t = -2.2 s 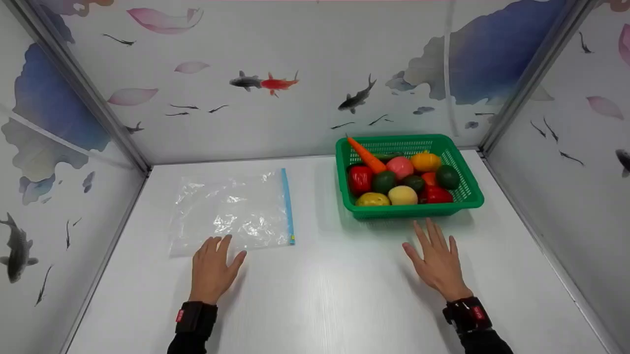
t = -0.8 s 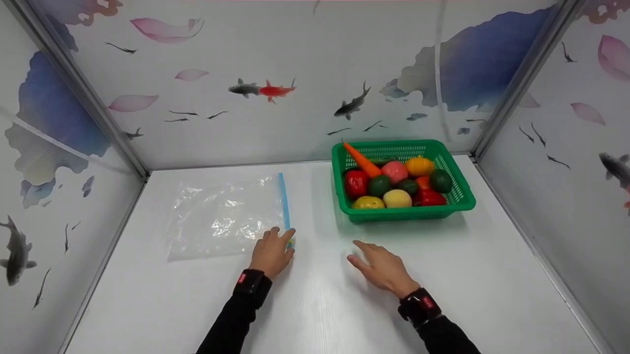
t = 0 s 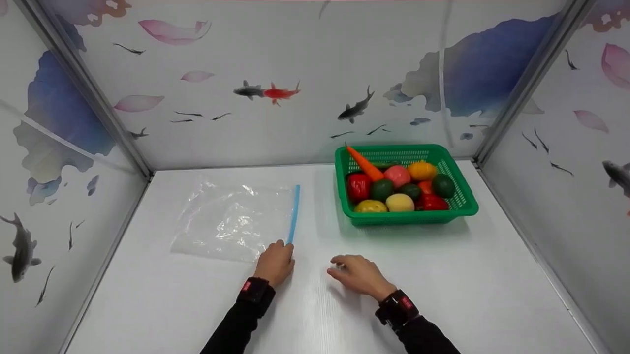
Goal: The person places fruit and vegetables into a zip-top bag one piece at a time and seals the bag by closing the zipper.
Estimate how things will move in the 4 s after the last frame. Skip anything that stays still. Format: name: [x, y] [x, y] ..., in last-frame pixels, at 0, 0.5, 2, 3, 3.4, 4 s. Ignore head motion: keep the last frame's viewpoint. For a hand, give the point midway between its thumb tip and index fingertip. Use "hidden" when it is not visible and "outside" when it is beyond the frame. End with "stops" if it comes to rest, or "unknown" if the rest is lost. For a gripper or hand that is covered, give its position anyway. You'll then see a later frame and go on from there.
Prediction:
clear zip-top bag with blue zipper: [239, 222] [250, 233] [255, 256] [259, 240] [264, 238] [265, 239]
left hand: [296, 257] [300, 263] [299, 240] [293, 225] [296, 212] [300, 213]
right hand: [334, 266] [313, 258] [321, 243] [327, 236] [344, 218] [389, 196]

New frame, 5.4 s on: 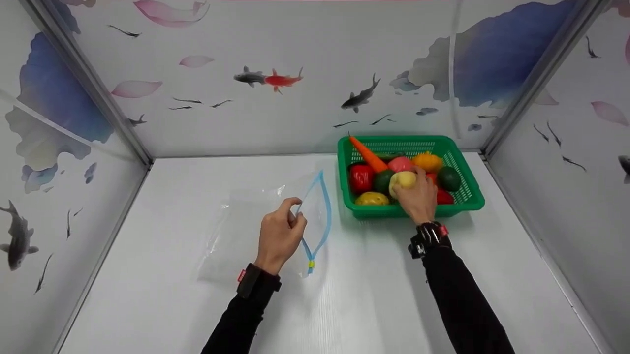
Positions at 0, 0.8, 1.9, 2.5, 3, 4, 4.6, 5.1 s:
clear zip-top bag with blue zipper: [262, 233] [266, 232] [278, 238] [288, 224] [293, 219] [290, 234] stops
pale yellow round pear: [403, 183] [352, 190] hidden [268, 216] stops
left hand: [306, 209] [311, 208] [314, 197] [310, 190] [306, 189] [320, 208] stops
right hand: [407, 178] [363, 185] [336, 203] [347, 206] [357, 192] [388, 179] [386, 181] [382, 184]

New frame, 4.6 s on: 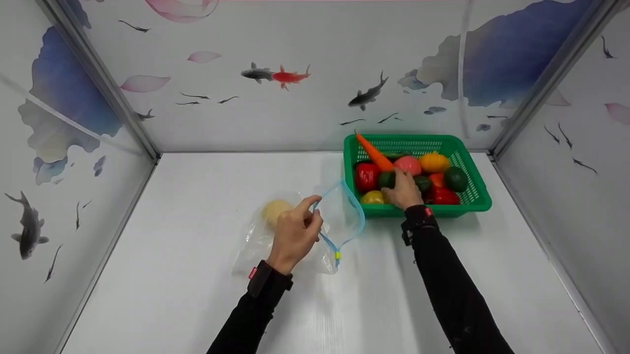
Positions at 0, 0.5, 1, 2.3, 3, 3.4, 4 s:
dark green lime: [388, 180] [388, 181] [387, 183] [344, 221] [296, 218] stops
left hand: [324, 207] [321, 207] [320, 207] [332, 201] stops
right hand: [392, 180] [388, 183] [387, 184] [344, 212] [363, 203] [366, 198] [398, 189]

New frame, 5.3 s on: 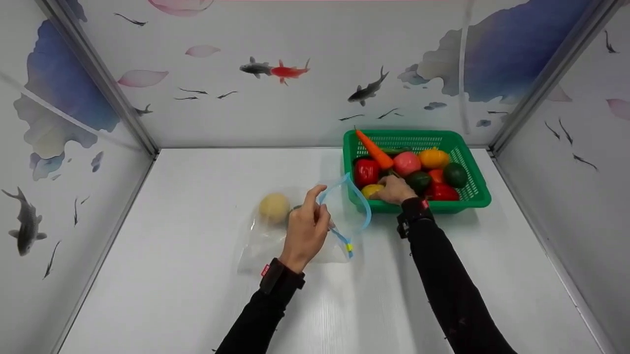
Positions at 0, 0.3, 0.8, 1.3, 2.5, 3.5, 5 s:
yellow potato: [373, 192] [376, 186] [385, 173] [365, 192] [271, 246] stops
right hand: [378, 192] [382, 185] [391, 173] [370, 184] [335, 214] [386, 180] [372, 179]

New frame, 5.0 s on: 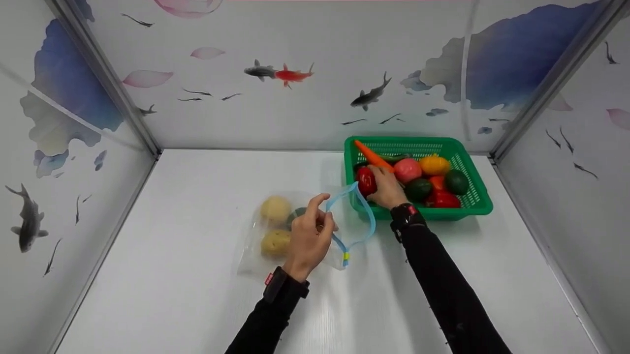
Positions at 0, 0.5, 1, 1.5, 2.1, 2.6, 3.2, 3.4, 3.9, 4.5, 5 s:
red bell pepper: [367, 181] [365, 180] [371, 172] [369, 189] [340, 218] hidden hidden hidden hidden hidden hidden
right hand: [373, 183] [371, 182] [376, 170] [373, 187] [335, 223] [337, 221] [388, 195] [409, 184] [446, 179] [452, 176] [446, 177]

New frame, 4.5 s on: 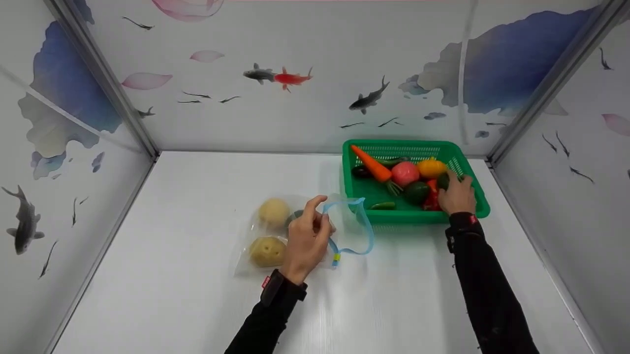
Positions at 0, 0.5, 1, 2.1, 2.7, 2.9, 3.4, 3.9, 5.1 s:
dark green lime: [447, 181] [445, 182] [439, 181] hidden [334, 236] stops
right hand: [449, 179] [444, 180] [441, 178] [348, 228] [411, 196] [428, 195] [423, 202] [411, 197] [379, 184]

